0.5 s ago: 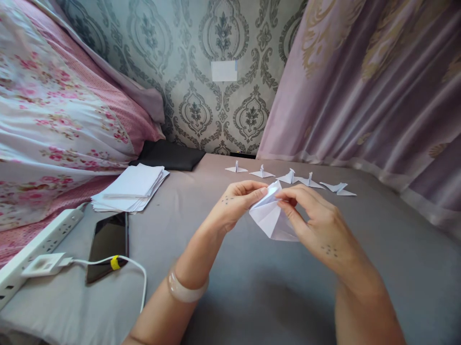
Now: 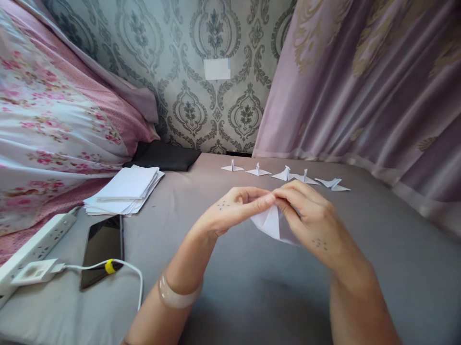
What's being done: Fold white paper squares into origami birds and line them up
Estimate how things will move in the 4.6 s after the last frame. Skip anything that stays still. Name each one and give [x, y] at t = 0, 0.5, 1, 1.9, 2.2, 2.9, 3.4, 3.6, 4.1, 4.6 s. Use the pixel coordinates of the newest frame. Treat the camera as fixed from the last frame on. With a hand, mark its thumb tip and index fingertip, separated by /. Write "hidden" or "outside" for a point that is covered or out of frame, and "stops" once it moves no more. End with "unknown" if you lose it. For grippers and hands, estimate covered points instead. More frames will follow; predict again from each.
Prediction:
partly folded white origami paper: [271, 219] [252, 185] [266, 205] [270, 199] [271, 189] [276, 179] [262, 181] [256, 180] [265, 181] [274, 178]
left hand: [279, 200]/[286, 203] [240, 167]/[249, 172] [267, 183]/[280, 191] [269, 183]/[274, 189] [283, 202]/[281, 178] [274, 193]/[265, 186] [255, 183]/[250, 179] [245, 179]/[246, 174] [257, 185]/[251, 187] [265, 192]/[273, 186]
right hand: [276, 201]/[268, 200] [288, 217]/[283, 198] [286, 204]/[279, 193] [278, 195]/[281, 194] [283, 191]/[284, 191] [285, 188]/[285, 183] [273, 208]/[266, 187] [266, 211]/[259, 188] [271, 198]/[267, 192] [278, 193]/[268, 180]

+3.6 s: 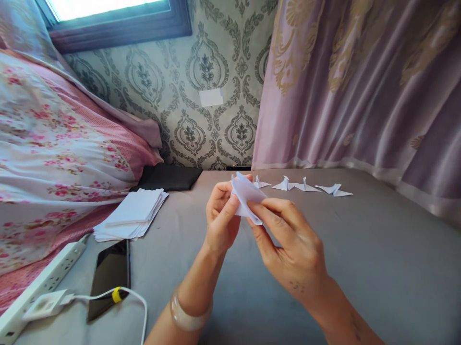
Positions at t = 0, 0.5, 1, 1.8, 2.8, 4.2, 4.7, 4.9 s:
partly folded white origami paper: [247, 196] [255, 196] [262, 193] [264, 203] [262, 191] [261, 185] [262, 182] [249, 184]
left hand: [237, 196]/[239, 191] [247, 201]/[243, 202] [253, 207]/[261, 200] [253, 195]/[250, 197] [246, 188]/[245, 192] [257, 198]/[257, 196] [256, 193]/[256, 188] [246, 188]/[247, 186]
right hand: [260, 224]/[248, 204] [262, 211]/[258, 206] [268, 206]/[258, 195] [272, 206]/[266, 200] [289, 195]/[306, 180] [264, 208]/[259, 200] [266, 210]/[259, 195] [277, 207]/[274, 196]

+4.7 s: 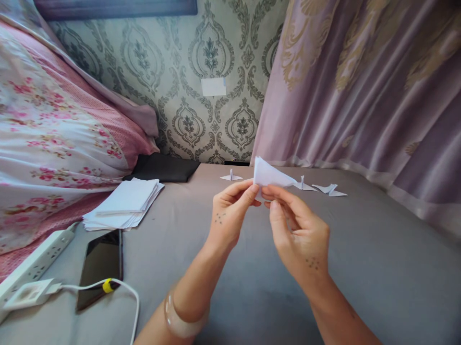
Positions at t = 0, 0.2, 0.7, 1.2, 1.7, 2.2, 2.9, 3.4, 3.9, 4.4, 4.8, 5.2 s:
partly folded white origami paper: [268, 176] [254, 178] [263, 181] [268, 185] [258, 181] [260, 182] [265, 181] [267, 181] [263, 180] [267, 180] [265, 184] [266, 188]
left hand: [261, 188]/[260, 183] [250, 182]/[251, 180] [258, 187]/[261, 182] [262, 190]/[260, 183] [256, 185]/[254, 184] [260, 187]/[256, 187] [263, 190]/[261, 183] [263, 190]/[261, 181] [255, 185]/[260, 179] [257, 185]/[265, 182] [253, 182]/[262, 184] [261, 192]/[265, 184]
right hand: [271, 206]/[265, 190] [283, 203]/[280, 192] [271, 203]/[268, 191] [274, 197]/[273, 196] [283, 187]/[277, 188] [264, 195]/[262, 198] [265, 195]/[264, 194] [273, 192]/[269, 195] [275, 195]/[286, 180] [281, 194]/[287, 183] [278, 195]/[278, 188] [279, 200]/[273, 196]

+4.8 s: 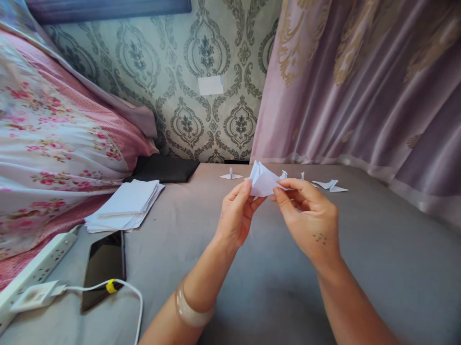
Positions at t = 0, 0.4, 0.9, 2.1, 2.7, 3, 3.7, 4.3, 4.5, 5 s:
partly folded white origami paper: [264, 181] [265, 185] [256, 181] [263, 189] [261, 187] [257, 192] [264, 192] [259, 185] [269, 185] [271, 187]
left hand: [251, 180]/[261, 181] [260, 189]/[264, 181] [243, 178]/[247, 174] [250, 184]/[255, 173] [254, 186]/[258, 178] [254, 184]/[259, 183] [260, 188]/[264, 184] [255, 186]/[263, 183] [256, 185]/[273, 189] [274, 200]/[279, 187]
right hand: [277, 191]/[277, 185] [278, 197]/[272, 193] [277, 196]/[273, 185] [273, 189]/[271, 189] [267, 194]/[271, 198] [266, 197]/[265, 199] [273, 193]/[271, 191] [271, 197]/[265, 194] [275, 193]/[275, 195] [277, 195]/[272, 194]

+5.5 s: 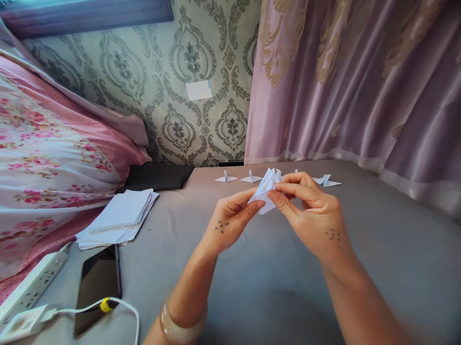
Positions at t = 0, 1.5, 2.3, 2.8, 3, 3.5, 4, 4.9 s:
partly folded white origami paper: [266, 191] [259, 193] [237, 190] [238, 189] [238, 189] [242, 187] [247, 191] [238, 202]
left hand: [266, 205]/[272, 187] [260, 201]/[266, 194] [234, 186]/[236, 180] [242, 191]/[241, 183] [242, 191]/[240, 182] [251, 193]/[249, 184] [258, 197]/[253, 189] [241, 184]/[241, 187]
right hand: [270, 193]/[267, 190] [271, 196]/[260, 187] [256, 206]/[263, 195] [255, 201]/[253, 200] [255, 201]/[250, 201] [255, 199]/[255, 196] [254, 200]/[255, 197] [243, 203]/[241, 206]

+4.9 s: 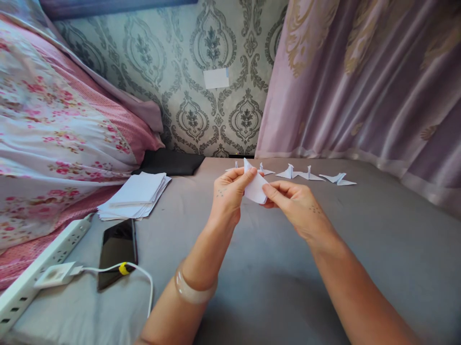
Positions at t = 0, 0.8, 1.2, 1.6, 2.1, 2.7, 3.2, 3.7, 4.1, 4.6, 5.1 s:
partly folded white origami paper: [255, 185] [284, 217] [278, 241] [275, 250] [276, 248] [285, 252] [277, 225] [272, 237] [266, 240] [269, 244] [273, 242]
left hand: [260, 167]/[259, 172] [286, 216]/[280, 219] [281, 241]/[270, 232] [278, 244]/[271, 246] [270, 238]/[263, 229] [285, 263]/[280, 272] [273, 238]/[274, 255] [279, 243]/[274, 231] [275, 240]/[276, 242] [275, 241]/[278, 243] [278, 249]/[282, 245]
right hand: [261, 185]/[257, 190] [294, 216]/[288, 209] [286, 238]/[285, 241] [283, 249]/[283, 250] [280, 248]/[279, 242] [287, 246]/[280, 245] [303, 227]/[293, 215] [275, 247]/[275, 263] [271, 250]/[272, 266] [285, 245]/[287, 242] [280, 248]/[283, 246]

